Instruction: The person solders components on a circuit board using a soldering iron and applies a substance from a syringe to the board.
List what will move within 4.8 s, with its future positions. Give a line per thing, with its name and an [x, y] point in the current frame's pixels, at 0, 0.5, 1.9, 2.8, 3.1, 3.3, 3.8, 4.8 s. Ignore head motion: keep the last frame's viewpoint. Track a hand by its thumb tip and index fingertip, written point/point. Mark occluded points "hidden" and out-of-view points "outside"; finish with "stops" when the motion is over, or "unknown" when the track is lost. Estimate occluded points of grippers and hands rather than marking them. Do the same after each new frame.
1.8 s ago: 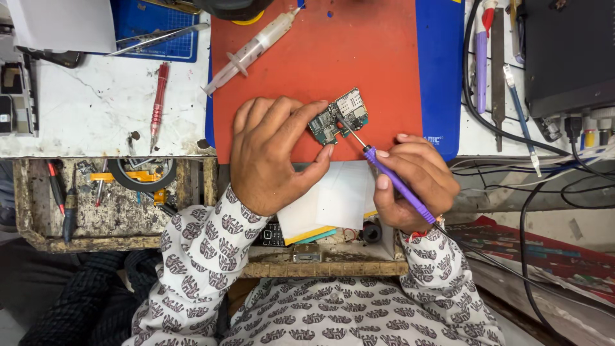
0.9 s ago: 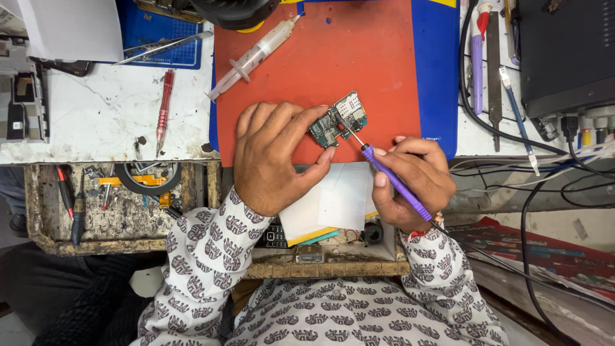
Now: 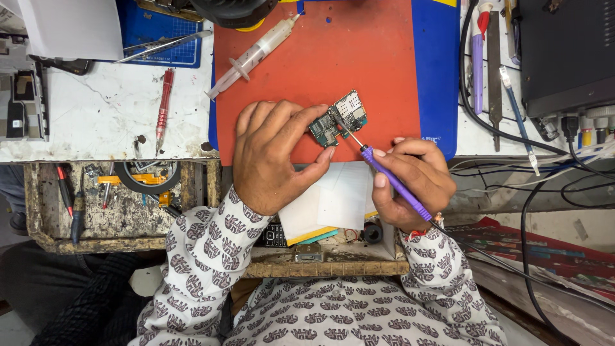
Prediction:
purple soldering iron: [388, 176] [393, 175] [429, 123] stops
left hand: [328, 152]/[323, 107] [325, 152]/[324, 103] [323, 147]/[322, 92] [321, 147]/[324, 92] stops
right hand: [379, 167]/[379, 151] [383, 169]/[385, 151] [415, 126]/[407, 111] [415, 126]/[410, 111] [417, 126]/[409, 112] [416, 126]/[410, 111] [415, 127]/[409, 115] [415, 128]/[409, 117]

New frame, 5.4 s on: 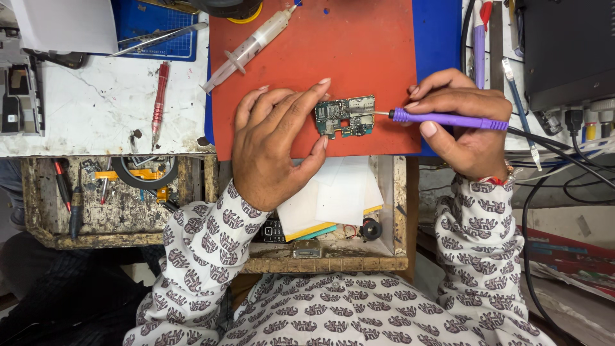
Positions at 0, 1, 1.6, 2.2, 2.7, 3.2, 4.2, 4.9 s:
small green circuit board: [345, 115] [327, 119] [310, 159] [324, 122] [324, 118] stops
purple soldering iron: [432, 118] [453, 109] [419, 145] [419, 132] [412, 132] stops
left hand: [324, 142]/[323, 80] [293, 142]/[332, 79] [301, 177]/[307, 121] [313, 142]/[314, 101] stops
right hand: [419, 122]/[413, 111] [442, 116]/[433, 99] [416, 154]/[403, 136] [413, 139]/[406, 123] [403, 136]/[398, 119] [402, 137]/[397, 119] [403, 135]/[398, 122] [406, 132]/[400, 119]

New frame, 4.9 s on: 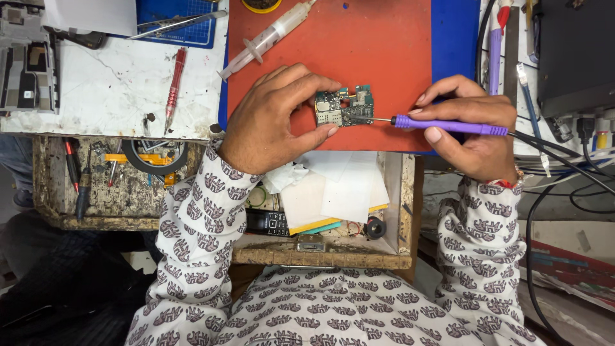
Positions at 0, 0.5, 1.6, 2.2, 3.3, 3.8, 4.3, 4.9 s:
purple soldering iron: [432, 125] [413, 174] [393, 180] stops
left hand: [331, 130]/[334, 90] [336, 135]/[317, 97] [331, 123]/[314, 105] stops
right hand: [424, 129]/[418, 115] [412, 171]/[413, 151] [386, 174]/[387, 160] stops

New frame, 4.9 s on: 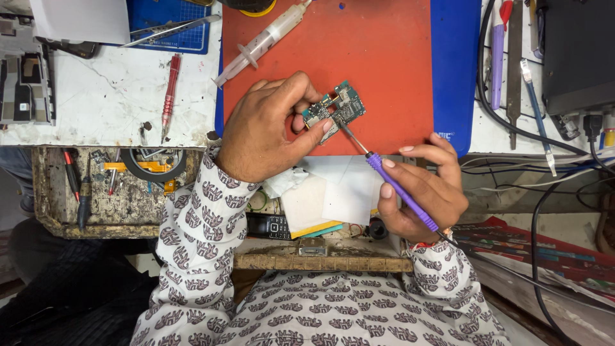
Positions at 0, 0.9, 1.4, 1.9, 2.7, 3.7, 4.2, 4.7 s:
purple soldering iron: [392, 182] [391, 180] [392, 181] [393, 180] [393, 181] [426, 147] [427, 133] [425, 133]
left hand: [328, 124]/[310, 106] [330, 123]/[309, 108] [329, 125]/[310, 108] [330, 124]/[311, 107] [331, 125]/[311, 106] [307, 103]/[330, 77] [312, 106]/[330, 80] [313, 106]/[331, 80]
right hand: [386, 177]/[386, 163] [384, 176]/[385, 162] [386, 177]/[386, 163] [387, 177]/[387, 163] [388, 175]/[387, 163] [417, 146]/[413, 130] [419, 136]/[415, 120] [416, 135]/[412, 120]

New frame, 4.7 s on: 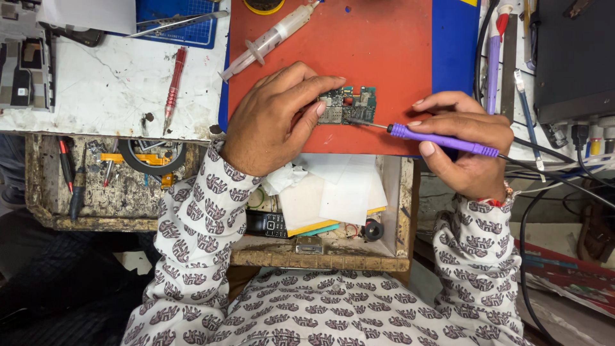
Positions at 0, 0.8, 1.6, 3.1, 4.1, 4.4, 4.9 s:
purple soldering iron: [429, 137] [428, 137] [427, 136] [432, 136] [407, 168] [397, 172] [393, 169]
right hand: [420, 139]/[416, 123] [419, 139]/[415, 121] [419, 138]/[415, 120] [422, 138]/[418, 120] [395, 165]/[402, 151] [388, 167]/[393, 151] [386, 166]/[390, 151]

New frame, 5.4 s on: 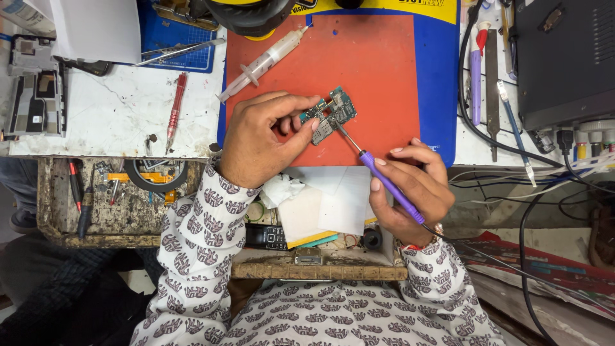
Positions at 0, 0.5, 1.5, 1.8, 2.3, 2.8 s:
left hand: [314, 124]/[318, 98] [314, 125]/[317, 100] [333, 152]/[324, 83] [334, 151]/[328, 85] stops

